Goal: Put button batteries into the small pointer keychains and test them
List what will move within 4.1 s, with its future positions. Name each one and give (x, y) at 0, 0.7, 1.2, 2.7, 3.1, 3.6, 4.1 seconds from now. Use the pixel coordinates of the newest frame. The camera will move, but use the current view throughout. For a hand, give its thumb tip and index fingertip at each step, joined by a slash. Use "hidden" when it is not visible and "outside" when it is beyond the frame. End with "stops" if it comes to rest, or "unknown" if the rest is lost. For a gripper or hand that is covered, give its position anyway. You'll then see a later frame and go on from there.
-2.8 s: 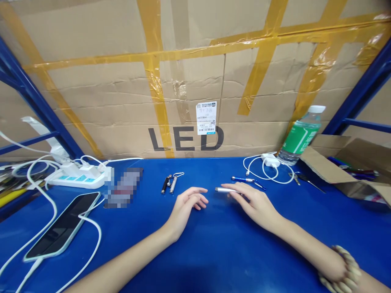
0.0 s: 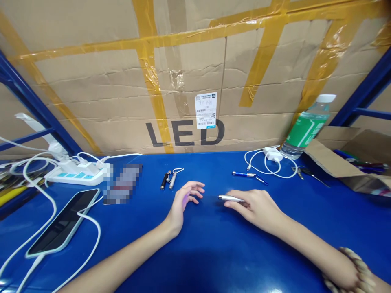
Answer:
silver pointer keychain: (230, 199) (231, 202) (231, 198) (230, 203) (230, 202) (229, 201) (218, 202)
left hand: (193, 185)/(205, 187) (194, 185)/(204, 187) (194, 186)/(205, 188) (196, 189)/(207, 190) (196, 188)/(206, 190) (199, 189)/(207, 189) (207, 203)/(216, 209)
right hand: (224, 201)/(224, 203) (223, 205)/(227, 207) (224, 201)/(227, 203) (222, 208)/(224, 208) (222, 206)/(226, 207) (223, 206)/(222, 204) (227, 201)/(215, 195)

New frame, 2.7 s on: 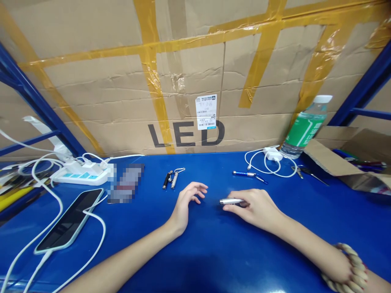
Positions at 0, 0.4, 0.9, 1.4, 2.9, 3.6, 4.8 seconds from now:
silver pointer keychain: (231, 201) (231, 199) (229, 199) (219, 200) (176, 181) stops
blue pointer body: (243, 174) (243, 174) (243, 174) (243, 174) (238, 179) (228, 200) (231, 194)
left hand: (197, 187)/(208, 189) (197, 186)/(207, 189) (201, 188)/(208, 188) (208, 201)/(217, 207) (207, 202)/(214, 196) (200, 187)/(206, 186) (199, 185)/(206, 188)
right hand: (223, 205)/(225, 206) (223, 204)/(227, 205) (224, 203)/(222, 202) (228, 199)/(216, 193) (240, 178)/(233, 179) (222, 201)/(217, 199) (225, 196)/(221, 196)

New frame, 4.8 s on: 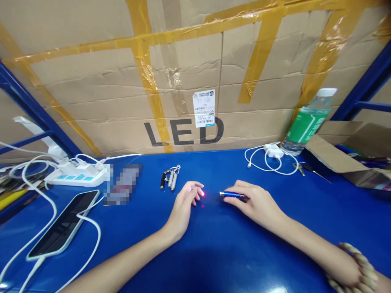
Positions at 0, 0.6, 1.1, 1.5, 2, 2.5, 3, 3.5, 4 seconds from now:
blue pointer body: (231, 195) (227, 197) (227, 198) (227, 200) (227, 201) (226, 207) (226, 204) (227, 201) (228, 200)
right hand: (224, 197)/(221, 196) (224, 200)/(216, 196) (223, 200)/(216, 197) (221, 201)/(217, 200) (221, 202)/(218, 202) (219, 208)/(216, 209) (221, 206)/(218, 205) (222, 204)/(218, 201) (222, 203)/(219, 202)

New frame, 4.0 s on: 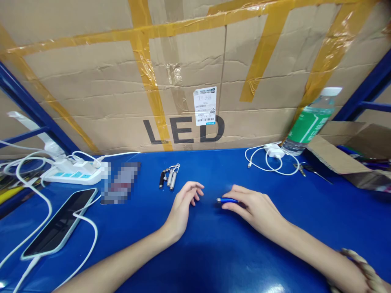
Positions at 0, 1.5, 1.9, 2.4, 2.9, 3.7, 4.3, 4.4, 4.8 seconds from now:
blue pointer body: (229, 200) (229, 201) (227, 202) (226, 206) (219, 202) (206, 210) (204, 205) (203, 206) (204, 209)
left hand: (197, 187)/(205, 189) (197, 187)/(204, 189) (198, 188)/(205, 189) (199, 189)/(205, 194) (207, 212)/(220, 212) (218, 210)/(221, 207) (212, 203)/(216, 207) (211, 203)/(217, 207) (212, 206)/(219, 210)
right hand: (222, 203)/(219, 202) (222, 203)/(219, 202) (222, 205)/(218, 203) (223, 211)/(214, 203) (226, 205)/(212, 197) (221, 198)/(219, 205) (220, 204)/(213, 200) (221, 209)/(210, 202) (219, 212)/(219, 217)

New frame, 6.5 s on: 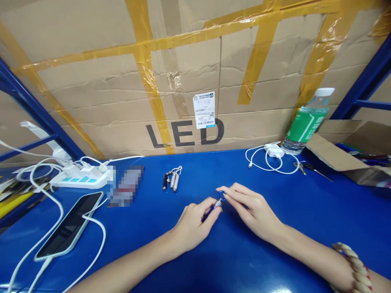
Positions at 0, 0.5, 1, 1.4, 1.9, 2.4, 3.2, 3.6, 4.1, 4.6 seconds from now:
blue pointer body: (210, 212) (211, 213) (210, 212) (211, 212) (210, 213) (214, 213) (206, 202) (210, 207) (215, 211) (203, 197)
blue carabiner clip: (221, 196) (219, 195) (217, 193) (216, 194) (214, 199) (217, 199) (235, 181) (230, 177) stops
small silver end cap: hidden hidden hidden hidden hidden hidden (210, 195) (217, 201) (220, 209) (227, 192)
left hand: (219, 208)/(220, 215) (217, 209)/(217, 216) (216, 208)/(216, 212) (216, 209)/(215, 214) (217, 211)/(214, 217) (221, 212)/(220, 216) (214, 198)/(214, 207) (219, 205)/(220, 217) (216, 209)/(220, 224) (208, 196)/(212, 194)
right hand: (227, 195)/(214, 189) (227, 196)/(212, 191) (224, 193)/(211, 190) (223, 194)/(210, 193) (221, 200)/(208, 197) (223, 199)/(211, 196) (236, 181)/(230, 171) (226, 198)/(218, 192) (221, 202)/(221, 209) (230, 190)/(225, 191)

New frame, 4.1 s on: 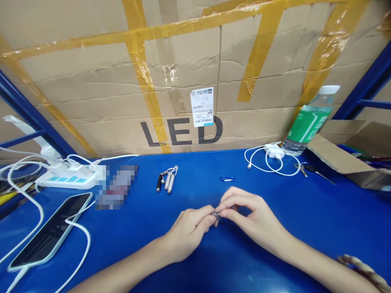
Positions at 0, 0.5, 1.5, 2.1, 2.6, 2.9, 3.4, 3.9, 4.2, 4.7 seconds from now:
blue pointer body: (210, 216) (198, 200) (202, 202) (192, 201) (195, 205) (200, 206) (214, 210) (211, 199) (218, 185) (221, 182)
small silver end cap: (216, 214) (225, 195) (225, 184) stops
silver button batteries: hidden hidden hidden (209, 200) (209, 198) (217, 189) (214, 184) (212, 180) stops
left hand: (212, 214)/(216, 230) (204, 199)/(208, 197) (201, 204)/(207, 191) (200, 199)/(204, 196) (200, 205)/(206, 204) (203, 207)/(207, 205) (208, 209)/(205, 205) (195, 197)/(200, 197) (183, 190)/(185, 179) (180, 190)/(188, 185)
right hand: (217, 207)/(217, 214) (227, 193)/(222, 194) (228, 199)/(220, 197) (224, 213)/(212, 197) (216, 220)/(204, 203) (220, 207)/(211, 192) (224, 206)/(213, 191) (226, 214)/(212, 206) (229, 200)/(220, 190) (230, 198)/(221, 190)

